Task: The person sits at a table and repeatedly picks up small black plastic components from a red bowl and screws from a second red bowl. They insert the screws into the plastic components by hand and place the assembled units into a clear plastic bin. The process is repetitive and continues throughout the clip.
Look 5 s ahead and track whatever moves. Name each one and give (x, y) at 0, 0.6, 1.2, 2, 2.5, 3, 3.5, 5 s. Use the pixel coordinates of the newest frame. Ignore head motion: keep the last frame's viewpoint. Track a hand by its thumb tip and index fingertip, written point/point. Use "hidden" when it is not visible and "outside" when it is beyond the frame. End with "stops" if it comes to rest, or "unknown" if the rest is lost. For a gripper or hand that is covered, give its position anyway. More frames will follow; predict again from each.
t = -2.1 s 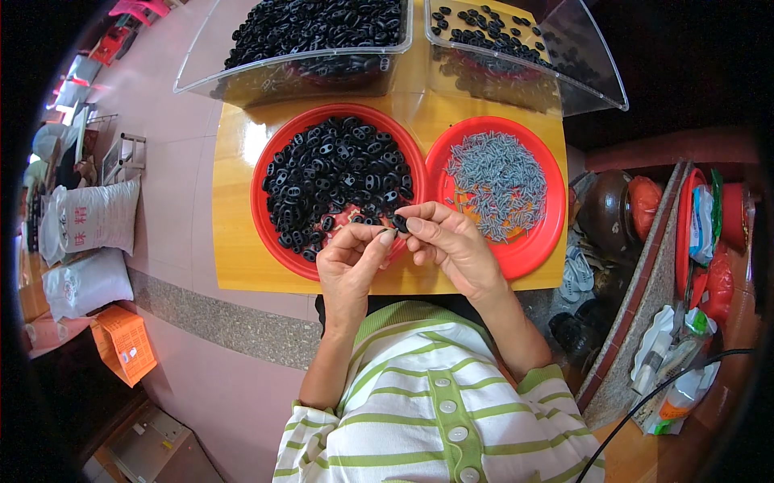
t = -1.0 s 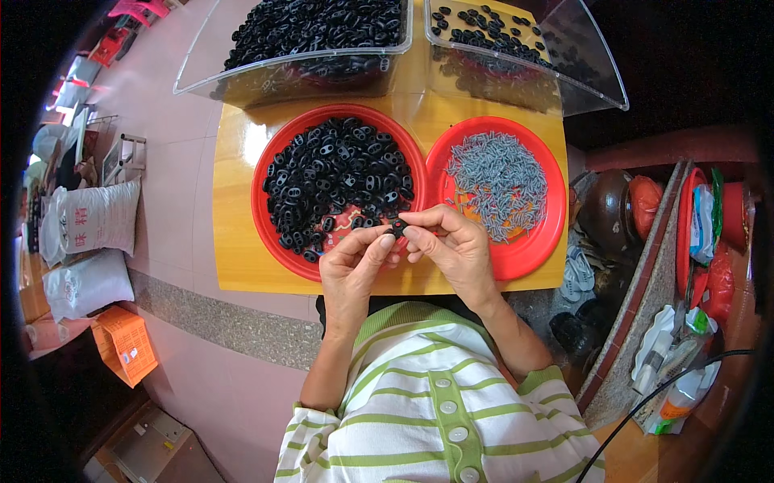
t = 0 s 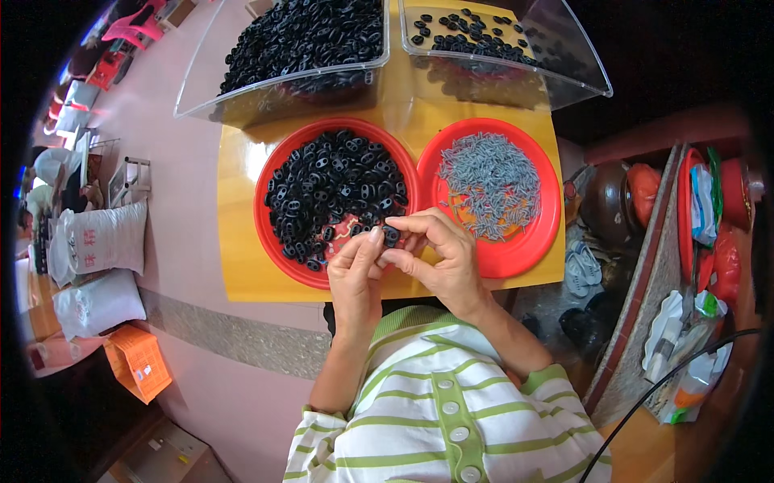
black oval plastic shell: (389, 235) (407, 257) (401, 271) (399, 248) (397, 255) (391, 298) (392, 301) (395, 260)
left hand: (373, 235)/(383, 234) (399, 267)/(400, 248) (394, 280)/(394, 269) (392, 258)/(390, 244) (399, 269)/(390, 242) (397, 317)/(379, 289) (398, 317)/(382, 295) (397, 276)/(387, 245)
right hand: (395, 253)/(397, 223) (413, 270)/(409, 251) (407, 280)/(405, 268) (412, 248)/(404, 238) (412, 254)/(406, 247) (402, 313)/(400, 289) (402, 312)/(402, 293) (406, 247)/(406, 262)

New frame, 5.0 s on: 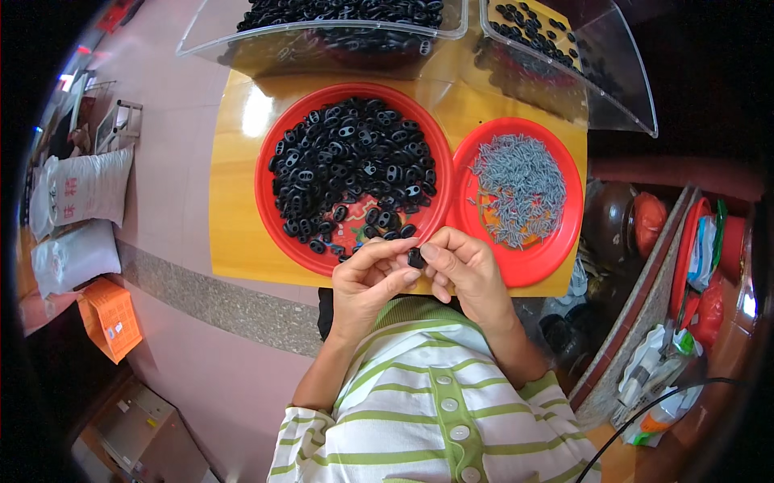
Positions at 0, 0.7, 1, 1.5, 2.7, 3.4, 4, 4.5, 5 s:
black oval plastic shell: (416, 257) (407, 253) (416, 257) (414, 254) (404, 252) (399, 244) (393, 238) (403, 245) (398, 239)
left hand: (415, 274)/(409, 239) (405, 262)/(402, 247) (405, 267)/(409, 248) (409, 265)/(409, 248) (396, 254)/(400, 245) (391, 251)/(399, 240) (377, 240)/(392, 231) (387, 240)/(405, 236) (381, 237)/(399, 242)
right hand: (432, 246)/(427, 260) (432, 251)/(423, 255) (433, 257)/(429, 258) (430, 258)/(428, 257) (412, 266)/(420, 261) (411, 256)/(420, 255) (412, 252)/(414, 248) (408, 258)/(408, 231) (407, 254)/(407, 228)

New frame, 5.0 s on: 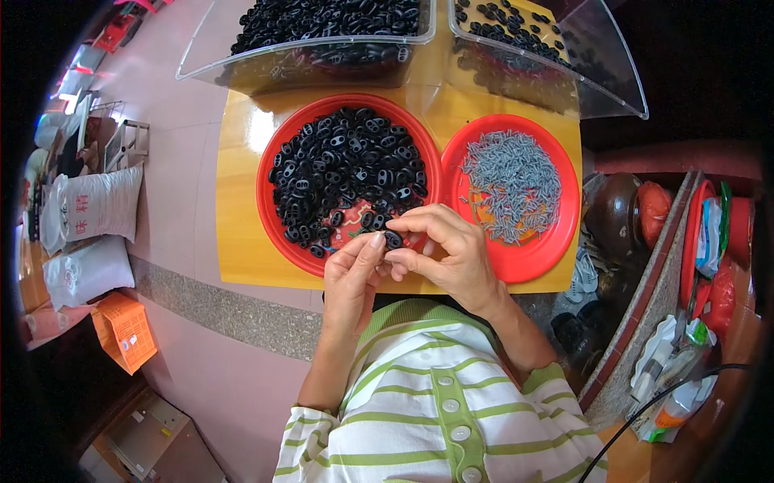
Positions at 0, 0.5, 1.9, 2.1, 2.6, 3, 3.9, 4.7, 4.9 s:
small black plastic insert: hidden hidden (402, 208) (403, 210) (405, 231) (409, 236) (398, 233) stops
small silver screw: hidden hidden hidden (461, 202) (461, 209) (422, 233) (408, 229) (403, 233) (402, 234)
left hand: (374, 238)/(392, 242) (376, 241)/(397, 246) (400, 216)/(396, 205) (397, 218)/(393, 215) (396, 232)/(399, 220) (401, 235)/(407, 231) (389, 238)/(394, 225) (385, 236)/(394, 232) (387, 238)/(395, 232)
right hand: (400, 253)/(398, 228) (404, 255)/(402, 227) (468, 209)/(474, 203) (466, 207)/(471, 203) (476, 213)/(476, 208) (436, 235)/(434, 228) (421, 233)/(418, 226) (416, 233)/(410, 229) (414, 237)/(411, 233)

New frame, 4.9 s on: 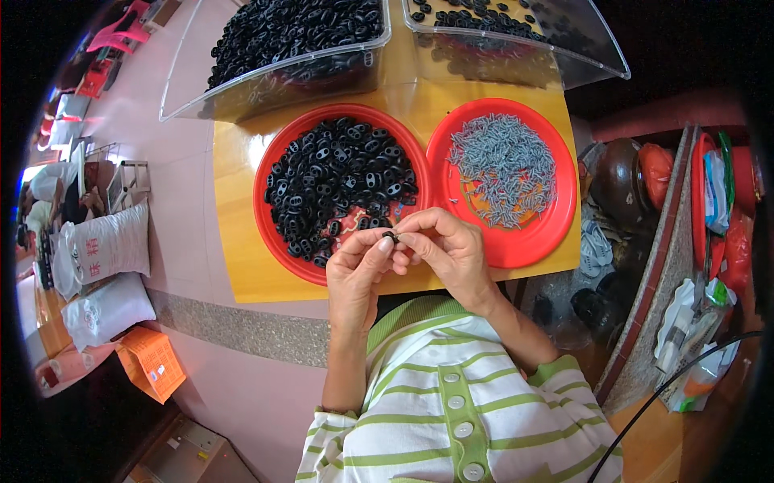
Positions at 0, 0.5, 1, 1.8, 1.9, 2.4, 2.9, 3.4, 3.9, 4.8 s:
small black plastic insert: (389, 237) (390, 241) (372, 243) (375, 233) (375, 231) (376, 229) (377, 227) hidden hidden hidden
small silver screw: (397, 234) (395, 239) (380, 244) (383, 231) (384, 231) hidden hidden hidden hidden hidden
black oval plastic shell: hidden hidden hidden (397, 214) (393, 218) (389, 222) (387, 222) (388, 227) (383, 231) (406, 250)
left hand: (383, 240)/(391, 233) (387, 246)/(394, 239) (368, 246)/(374, 239) (371, 239)/(375, 231) (372, 240)/(376, 232) (374, 237)/(377, 231) (375, 235)/(378, 225) (382, 239)/(385, 229) (364, 236)/(373, 235) (401, 261)/(396, 247)
right hand: (409, 236)/(405, 232) (407, 243)/(404, 240) (389, 205)/(393, 194) (409, 213)/(399, 204) (407, 217)/(397, 207) (404, 225)/(394, 212) (401, 229)/(391, 212) (401, 233)/(393, 222) (390, 249)/(387, 218) (411, 263)/(408, 243)

